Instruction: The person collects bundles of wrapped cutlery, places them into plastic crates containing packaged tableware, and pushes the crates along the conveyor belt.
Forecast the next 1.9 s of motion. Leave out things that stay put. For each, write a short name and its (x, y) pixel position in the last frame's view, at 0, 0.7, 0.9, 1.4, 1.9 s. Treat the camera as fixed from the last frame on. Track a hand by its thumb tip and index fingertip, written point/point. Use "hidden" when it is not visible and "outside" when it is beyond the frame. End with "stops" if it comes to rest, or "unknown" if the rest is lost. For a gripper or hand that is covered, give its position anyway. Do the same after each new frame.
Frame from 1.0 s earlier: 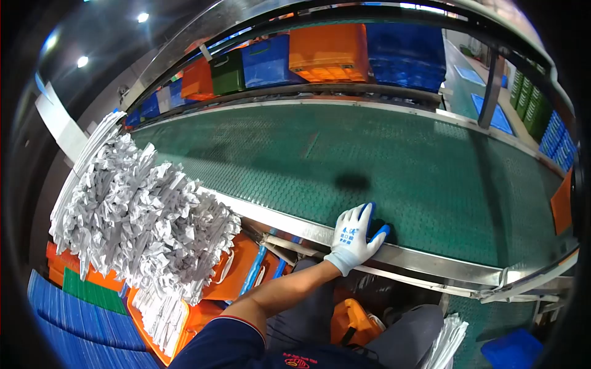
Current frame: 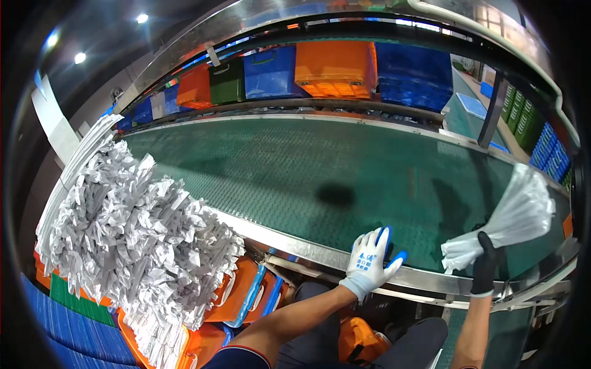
bundle of white wrapped cutlery: (499, 227) (480, 251) (481, 251) (486, 259) (485, 261)
right hand: (482, 240)/(488, 228) (480, 253)/(479, 242) (483, 253)/(479, 241) (493, 257)/(485, 246) (494, 260)/(489, 249)

